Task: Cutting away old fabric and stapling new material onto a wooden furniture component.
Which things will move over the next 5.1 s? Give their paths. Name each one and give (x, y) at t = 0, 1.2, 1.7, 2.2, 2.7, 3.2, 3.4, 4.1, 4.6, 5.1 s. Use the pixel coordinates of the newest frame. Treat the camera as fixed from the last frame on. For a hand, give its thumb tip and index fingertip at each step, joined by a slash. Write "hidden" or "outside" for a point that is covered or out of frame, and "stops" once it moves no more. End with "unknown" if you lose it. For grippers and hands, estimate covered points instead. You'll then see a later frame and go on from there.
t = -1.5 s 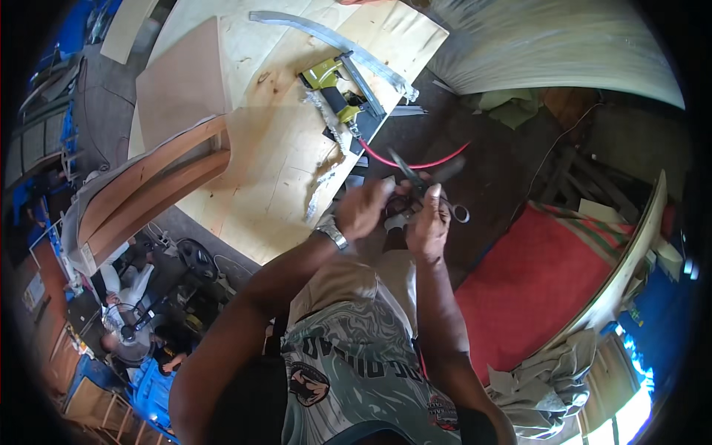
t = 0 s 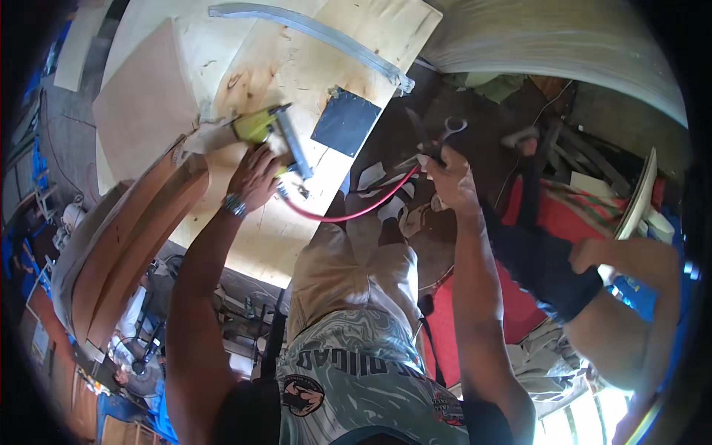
metal scissors: (432, 146) (365, 164) (367, 156) (364, 162) (366, 146) (366, 143) (366, 165) (365, 160) (366, 152) (368, 133)
yellow-green pneumatic staple gun with red hose: (270, 138) (257, 159) stops
left hand: (278, 180)/(276, 161) (364, 190)/(347, 148) (372, 175)/(353, 130) (371, 177)/(348, 137) (372, 166)/(348, 126) (371, 169)/(349, 128) (375, 176)/(349, 136) (370, 166)/(350, 129) (371, 164)/(351, 126) (368, 158)/(351, 123)
right hand: (421, 159)/(424, 152) (365, 181)/(371, 181) (368, 168)/(376, 163) (368, 176)/(374, 168) (370, 167)/(375, 160) (369, 170)/(375, 162) (369, 182)/(375, 168) (371, 168)/(374, 162) (368, 167)/(372, 159) (372, 160)/(375, 154)

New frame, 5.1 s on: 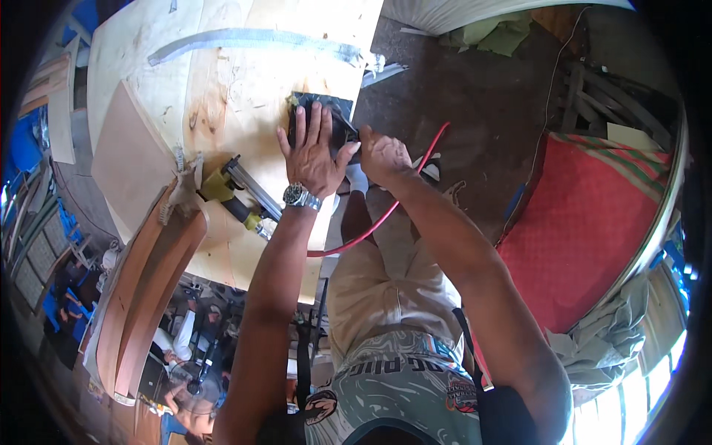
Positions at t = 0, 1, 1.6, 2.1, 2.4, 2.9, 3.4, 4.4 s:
metal scissors: (353, 130) (355, 152) (352, 146) (355, 163) (355, 156) (355, 154) (392, 176) (388, 163)
left hand: (357, 161)/(328, 125) (357, 169)/(328, 134) (354, 164)/(323, 133) (358, 165)/(326, 132) (359, 166)/(328, 132) (362, 165)/(330, 130) (336, 181)/(336, 152) (375, 190)/(379, 192)
right hand: (367, 159)/(370, 150) (368, 163)/(371, 155) (369, 167)/(370, 163) (365, 170)/(368, 159) (367, 166)/(369, 156) (368, 166)/(371, 156) (392, 168)/(404, 201) (380, 177)/(384, 175)

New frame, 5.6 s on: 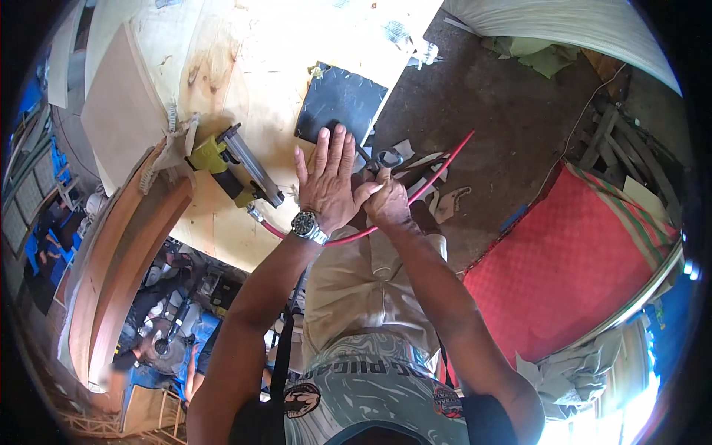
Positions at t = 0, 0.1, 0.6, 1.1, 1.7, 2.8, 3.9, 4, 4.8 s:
metal scissors: (374, 166) (373, 162) (376, 160) (367, 134) (373, 161) (371, 167) (368, 163) (370, 163) (367, 154)
left hand: (370, 186)/(344, 141) (376, 180)/(346, 134) (379, 172)/(348, 127) (369, 163)/(340, 119) (373, 167)/(347, 121) (381, 171)/(351, 118) (369, 169)/(347, 120) (370, 165)/(347, 117) (362, 164)/(341, 119)
right hand: (369, 183)/(374, 174) (370, 176)/(377, 167) (372, 170)/(382, 157) (371, 163)/(380, 152) (371, 168)/(382, 152) (368, 167)/(377, 153) (372, 165)/(379, 150) stops

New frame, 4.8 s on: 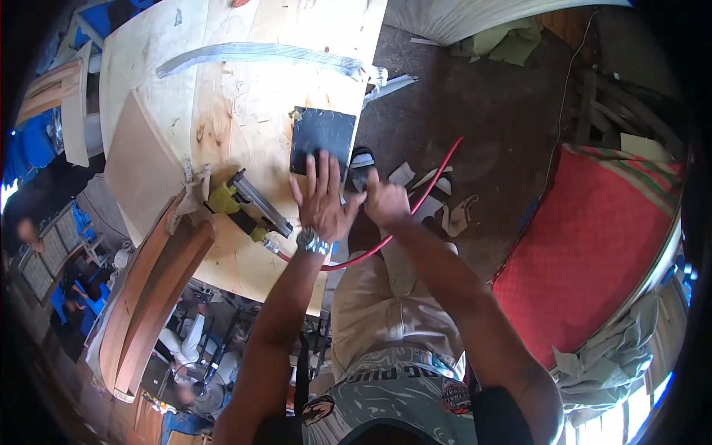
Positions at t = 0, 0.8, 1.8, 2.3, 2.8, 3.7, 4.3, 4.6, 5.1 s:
metal scissors: (358, 178) (361, 170) (363, 140) (392, 263) (422, 326) (378, 335) (315, 334) (376, 305) (423, 284)
frayed pale fabric scrap: (190, 197) (190, 197) (190, 197) (190, 197) (190, 197) (198, 186) (316, 256) (347, 333) hidden
left hand: (355, 187)/(329, 152) (364, 186)/(334, 149) (360, 162)/(330, 126) (366, 234)/(381, 222) (409, 251)/(419, 243) (190, 187)/(208, 182) (308, 236)/(309, 235) (343, 308)/(340, 308) (221, 155)/(213, 136)
right hand: (365, 184)/(369, 171) (365, 186)/(372, 175) (372, 163)/(375, 151) (428, 239)/(416, 202) (455, 302)/(448, 277) (414, 318)/(425, 301) (377, 301)/(403, 290) (416, 284)/(444, 266) (441, 257)/(476, 253)

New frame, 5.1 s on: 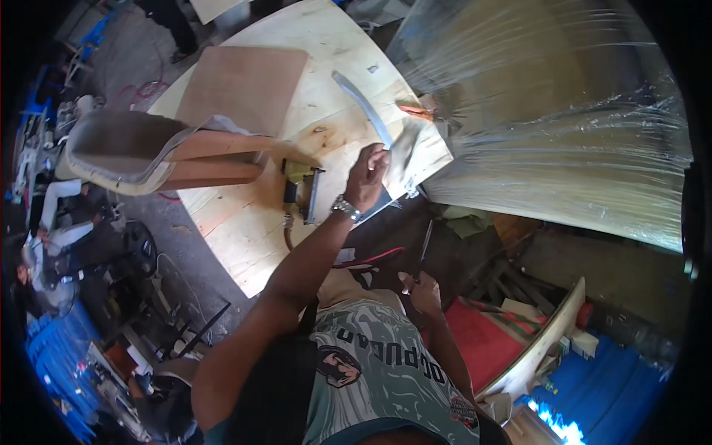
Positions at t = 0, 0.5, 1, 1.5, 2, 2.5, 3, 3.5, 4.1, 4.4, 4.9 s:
metal scissors: (423, 256) (440, 221) (453, 193) (421, 155) (411, 152) (404, 156) (410, 157) stops
yellow-green pneumatic staple gun with red hose: (299, 186) (299, 186) (312, 182) (341, 158) (341, 158) (341, 158) (341, 158) (341, 158) (338, 157) (363, 163) (423, 183)
wooden chair shell with grey fabric: (195, 133) (195, 133) (195, 133) (195, 133) (195, 133) (195, 133) (199, 132) (210, 90) (219, 175) (251, 178) (275, 153)
left hand: (383, 168)/(379, 158) (292, 216)/(281, 218) (328, 201)/(317, 204) (355, 241)/(346, 238) (340, 345)/(326, 349) (298, 326)/(266, 327) (171, 184)/(148, 156) (220, 51)/(194, 43) (313, 258)/(290, 215) (345, 248)/(335, 222) (367, 231)/(345, 207)
right hand: (401, 276)/(413, 286) (402, 272)/(416, 273) (448, 218)/(458, 217) (411, 175)/(426, 163) (406, 176)/(405, 165) (401, 175)/(402, 170) (436, 237)/(436, 236) (425, 200)/(429, 197) (341, 173)/(338, 155) (362, 179)/(366, 163) (434, 198)/(440, 193)

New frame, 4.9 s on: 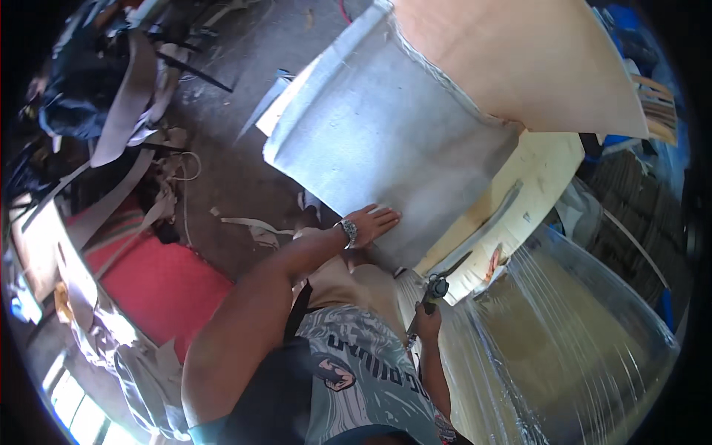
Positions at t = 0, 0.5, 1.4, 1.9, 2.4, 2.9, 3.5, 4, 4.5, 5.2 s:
yellow-green pneumatic staple gun with red hose: (434, 293) (438, 286) (457, 96) (426, 4) (413, 8) (410, 12) (400, 21) (388, 34) (377, 44) (359, 56)
wooden chair shell with grey fabric: (423, 117) (428, 107) (448, 108) stops
left hand: (370, 245)/(392, 215) (321, 94)/(301, 79) (368, 45)/(361, 43) (382, 31)/(375, 38) (379, 29)/(371, 41) (374, 40)/(364, 45) (360, 48)/(350, 54) (347, 62)/(336, 70) (337, 73)/(326, 79) (322, 92)/(312, 99)
right hand: (418, 304)/(423, 307) (421, 301)/(424, 300) (444, 145)/(457, 133) (421, 27)/(431, 24) (407, 24)/(420, 23) (404, 30)/(420, 31) (396, 40)/(411, 37) (383, 53)/(401, 51) (372, 65)/(394, 64) (356, 79)/(377, 77)

